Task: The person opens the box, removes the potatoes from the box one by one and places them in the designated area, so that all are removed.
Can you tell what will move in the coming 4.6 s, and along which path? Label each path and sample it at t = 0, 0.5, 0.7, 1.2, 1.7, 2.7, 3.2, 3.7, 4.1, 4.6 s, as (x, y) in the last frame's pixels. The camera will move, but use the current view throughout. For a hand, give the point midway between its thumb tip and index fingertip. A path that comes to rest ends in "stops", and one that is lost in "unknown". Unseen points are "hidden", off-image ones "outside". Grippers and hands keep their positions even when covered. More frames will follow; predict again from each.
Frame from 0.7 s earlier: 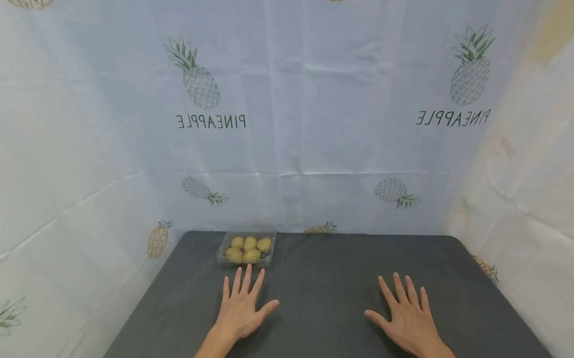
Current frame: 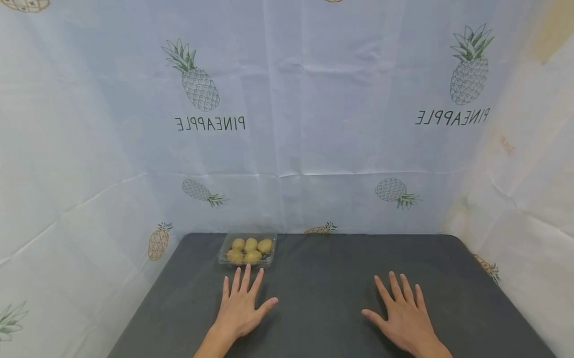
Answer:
clear plastic hinged box: (248, 251) (248, 251) (248, 251) (248, 251) (248, 251) (248, 251) (249, 250) (250, 250) (253, 251) (260, 252)

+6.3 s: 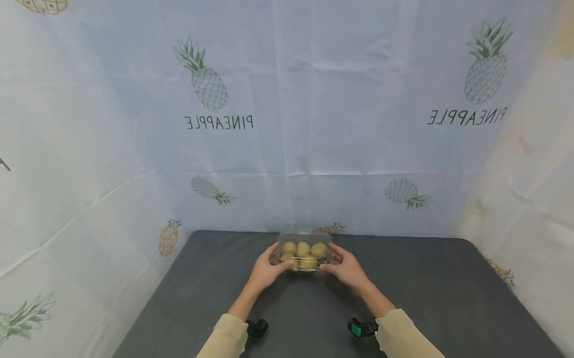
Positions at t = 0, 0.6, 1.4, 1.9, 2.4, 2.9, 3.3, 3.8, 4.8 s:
clear plastic hinged box: (304, 254) (321, 255) (332, 259) stops
round yellow potato: (308, 264) (326, 264) (337, 270) stops
oblong yellow potato: (289, 262) (307, 263) (319, 267) stops
plump yellow potato: (319, 251) (337, 252) (347, 256) stops
left hand: (284, 253) (302, 255) (313, 259) (313, 259) (313, 260) (313, 260) (313, 259) (311, 257) (314, 262)
right hand: (326, 257) (346, 260) (359, 264) (351, 264) (348, 264) (347, 263) (348, 261) (350, 261) (363, 247)

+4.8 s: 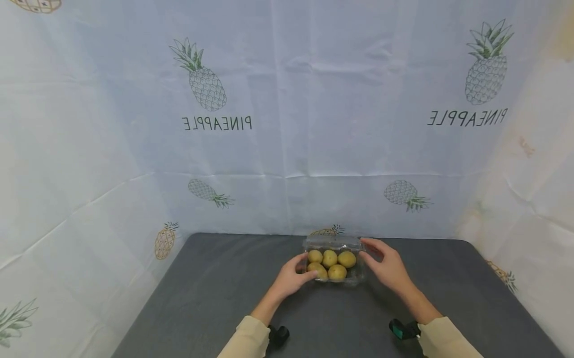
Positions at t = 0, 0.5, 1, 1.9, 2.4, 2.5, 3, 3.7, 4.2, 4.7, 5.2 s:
right hand: (363, 249) (364, 238) (364, 228) (360, 233) (360, 238) (361, 239) (354, 244) (337, 265) (333, 271) stops

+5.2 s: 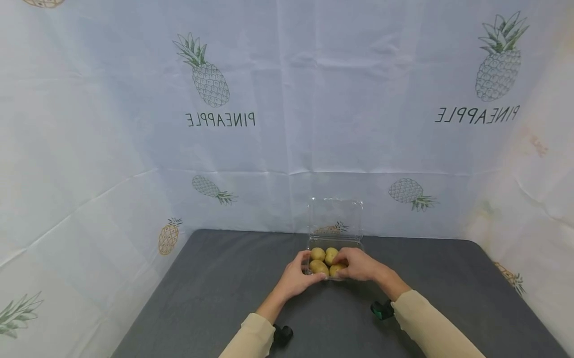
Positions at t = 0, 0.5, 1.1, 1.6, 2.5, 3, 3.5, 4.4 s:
round yellow potato: (338, 271) (337, 269) (342, 262) (357, 252) (380, 252) (378, 256) (376, 257) hidden
right hand: (334, 274) (334, 272) (341, 262) (358, 253) (382, 252) (380, 257) (380, 256) (354, 250)

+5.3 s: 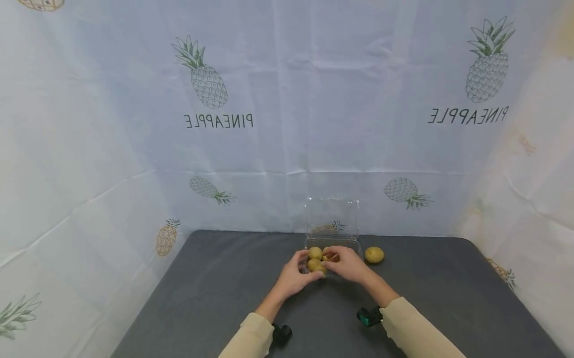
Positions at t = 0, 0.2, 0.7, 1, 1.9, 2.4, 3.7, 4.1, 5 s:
oblong yellow potato: (317, 266) (317, 266) (315, 266) (316, 266) (323, 263) (333, 260) (376, 252) (388, 250) (393, 254)
right hand: (322, 262) (319, 265) (315, 267) (314, 268) (321, 264) (331, 261) (376, 253) (388, 251) (395, 255)

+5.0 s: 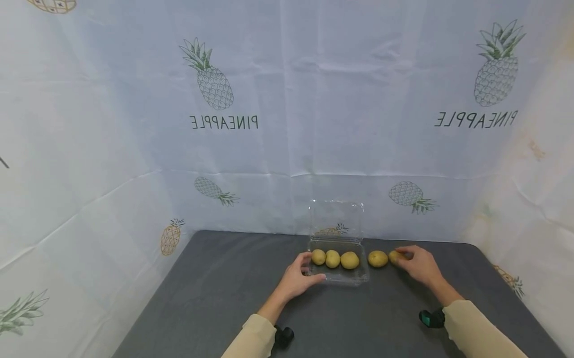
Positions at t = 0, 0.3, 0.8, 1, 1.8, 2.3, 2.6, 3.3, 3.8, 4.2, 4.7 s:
plump yellow potato: (350, 261) (350, 261) (350, 261) (350, 261) (350, 261) (350, 261) (349, 260) (349, 263) (351, 262) (354, 258) (365, 256)
right hand: (399, 259) (399, 260) (397, 252) (389, 250) (361, 256) (351, 260) (348, 262) (346, 267) (348, 265) (351, 261) (363, 259)

